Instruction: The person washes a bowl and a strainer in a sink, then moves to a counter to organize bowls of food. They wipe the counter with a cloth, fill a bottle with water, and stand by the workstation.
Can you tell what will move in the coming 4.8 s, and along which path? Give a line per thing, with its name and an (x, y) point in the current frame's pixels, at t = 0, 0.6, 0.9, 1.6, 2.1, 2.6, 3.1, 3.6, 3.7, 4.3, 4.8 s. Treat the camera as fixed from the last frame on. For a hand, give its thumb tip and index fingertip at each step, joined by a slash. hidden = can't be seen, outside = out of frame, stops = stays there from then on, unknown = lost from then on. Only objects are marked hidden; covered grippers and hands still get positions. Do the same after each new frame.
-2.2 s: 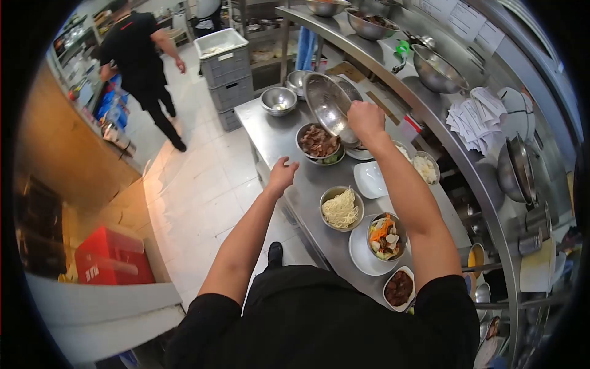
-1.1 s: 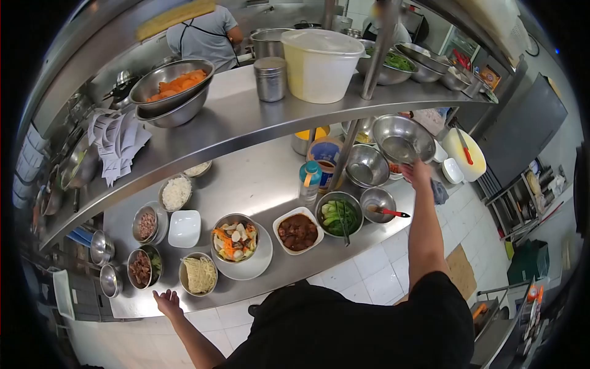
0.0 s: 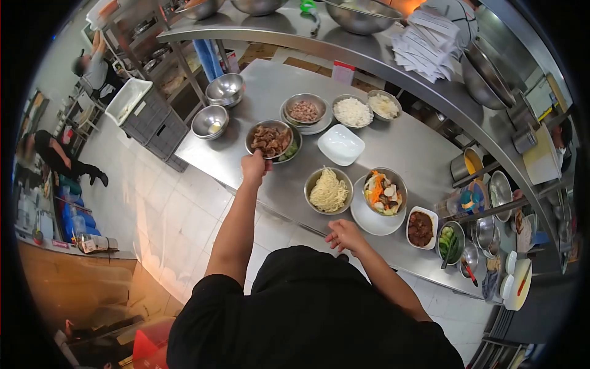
steel bowl of cooked meat: (269, 140) (252, 189) (258, 188) hidden hidden hidden hidden hidden hidden hidden hidden
steel bowl of broccoli: (291, 149) (291, 149) (277, 146) (291, 162) stops
blue-gray cloth: (491, 285) (491, 285) (491, 285) (491, 285) (491, 285) (491, 285) (491, 285) (488, 304) (496, 299) (494, 233) (500, 234)
left hand: (259, 150)/(264, 158) (236, 202)/(243, 208) (244, 201)/(249, 207) (285, 192)/(286, 191) (382, 274)/(383, 268) (428, 337)/(428, 333) (465, 331)/(471, 325) (494, 308)/(495, 302) (505, 301)/(506, 295) (506, 248)/(506, 234) (512, 211)/(511, 198)
right hand: (332, 223)/(330, 229) (283, 161)/(282, 165) (289, 158)/(285, 165) (351, 261)/(347, 262) (371, 317)/(368, 320) outside (394, 362)/(390, 361) (429, 368)/(428, 366) (422, 367)/(420, 366) (467, 348)/(465, 347) (434, 358)/(432, 357)

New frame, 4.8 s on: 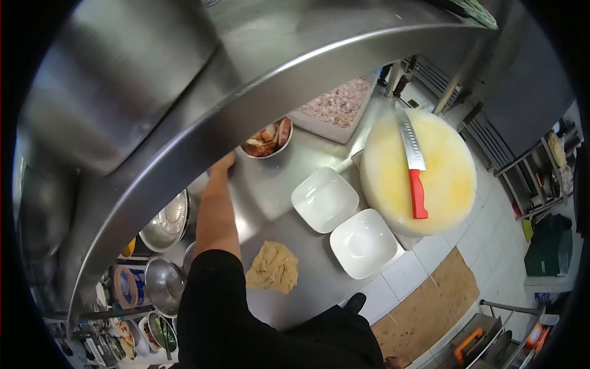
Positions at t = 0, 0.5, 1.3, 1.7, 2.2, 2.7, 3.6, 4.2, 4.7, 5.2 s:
clear plastic water bottle: hidden hidden (134, 311) (92, 353) outside outside outside (497, 349) hidden hidden
teal bottle cap with orange loop: hidden hidden (116, 314) hidden outside outside outside outside outside outside
left hand: (235, 144)/(217, 136) (280, 217)/(260, 196) (116, 317)/(121, 322) unknown
right hand: (389, 356)/(385, 357) (406, 309)/(404, 307) (372, 305)/(370, 308) (372, 304)/(374, 307) (289, 356)/(275, 347) (290, 340)/(259, 345) outside (500, 361)/(497, 355) unknown

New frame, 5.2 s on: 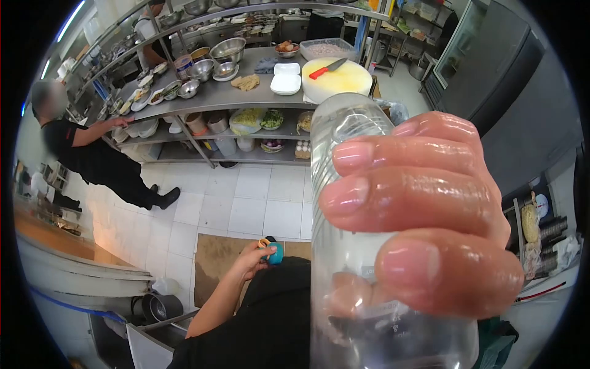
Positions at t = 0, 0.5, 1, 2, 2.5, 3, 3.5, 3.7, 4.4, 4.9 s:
clear plastic water bottle: (383, 240) (469, 204) (546, 188) (498, 256) (310, 230) (317, 229) (319, 226) (320, 226) (341, 198) (304, 157)
teal bottle cap with orange loop: (273, 252) (271, 253) (279, 250) (264, 217) (296, 219) (313, 213) (313, 215) (313, 216) (338, 186) (296, 152)
left hand: (274, 248)/(271, 246) (273, 247)/(269, 246) (281, 246)/(275, 244) (263, 216)/(259, 206) (309, 224)/(295, 202) (303, 213)/(297, 183) (302, 185)/(297, 173) (310, 188)/(301, 190) (325, 197)/(330, 178) (295, 150)/(294, 160)
right hand: (338, 269)/(383, 211) (377, 290)/(479, 208) (452, 284)/(565, 187) (423, 280)/(521, 209) (301, 245)/(309, 211) (310, 243)/(317, 213) (310, 236)/(321, 207) (315, 234)/(325, 207) (333, 207)/(343, 186) (303, 170)/(306, 146)

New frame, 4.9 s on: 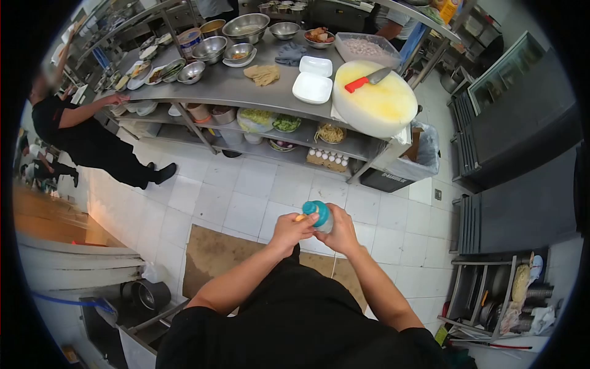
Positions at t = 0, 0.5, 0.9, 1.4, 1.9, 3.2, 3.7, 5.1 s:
blue-gray cloth: (290, 54) (290, 54) (290, 54) (290, 54) (290, 54) (290, 54) (287, 44) (279, 66)
clear plastic water bottle: (324, 222) (300, 126) hidden hidden hidden hidden hidden hidden
teal bottle cap with orange loop: (315, 213) (279, 132) hidden hidden hidden hidden hidden hidden
left hand: (315, 216)/(310, 223) (278, 133)/(282, 136) (291, 113)/(295, 113) (296, 102)/(300, 103) (293, 107)/(296, 108) (300, 48)/(297, 46) (297, 41)/(282, 34) (263, 143)/(258, 132)
right hand: (319, 235)/(328, 205) (369, 99)/(380, 92) (368, 96)/(377, 89) (369, 96)/(376, 88) unknown

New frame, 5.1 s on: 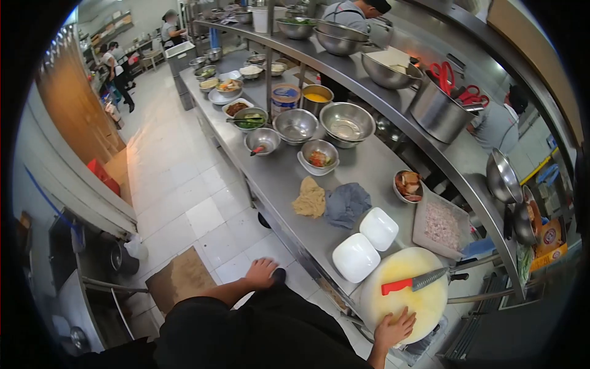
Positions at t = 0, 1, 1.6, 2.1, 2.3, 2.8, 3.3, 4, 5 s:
medium steel mixing bowl: (295, 125) (295, 125) (303, 119) (248, 104) (236, 87) (266, 86) (266, 89) (266, 89) hidden
left hand: (273, 280)/(277, 265) (180, 257)/(181, 258) (179, 215)/(178, 219) (186, 196)/(183, 205) (178, 176)/(181, 180) (180, 107)/(184, 109) (153, 48)/(155, 54) (99, 130)/(101, 141) (211, 257)/(218, 251)
right hand: (392, 316)/(409, 308) (286, 132)/(290, 145) (295, 136)/(297, 139) (253, 111)/(255, 115) (241, 97)/(240, 100) (263, 93)/(265, 96) (213, 89)/(222, 90) (167, 264)/(178, 272) (253, 344)/(261, 352)

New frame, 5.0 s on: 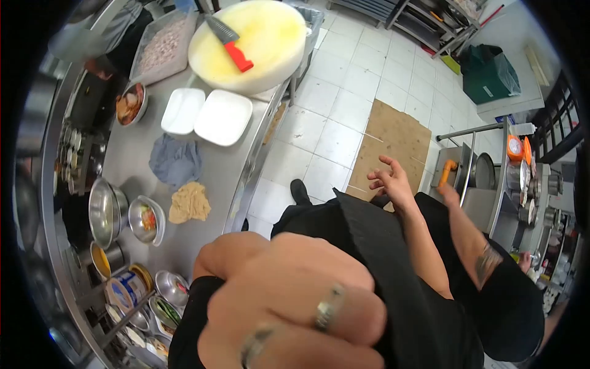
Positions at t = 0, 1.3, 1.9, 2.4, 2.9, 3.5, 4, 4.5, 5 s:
left hand: (336, 347)/(316, 335) (505, 6)/(511, 12) outside (362, 21)/(355, 20) (335, 37)/(330, 39) (373, 56)/(365, 62) (407, 111)/(401, 119) (413, 128)/(410, 136) (387, 143)/(386, 152)
right hand: (379, 172)/(381, 159) (419, 97)/(418, 95) (440, 83)/(442, 88) (418, 76)/(418, 79) (419, 41)/(421, 43) (388, 13)/(387, 15) (401, 41)/(395, 40) (361, 5)/outside unknown

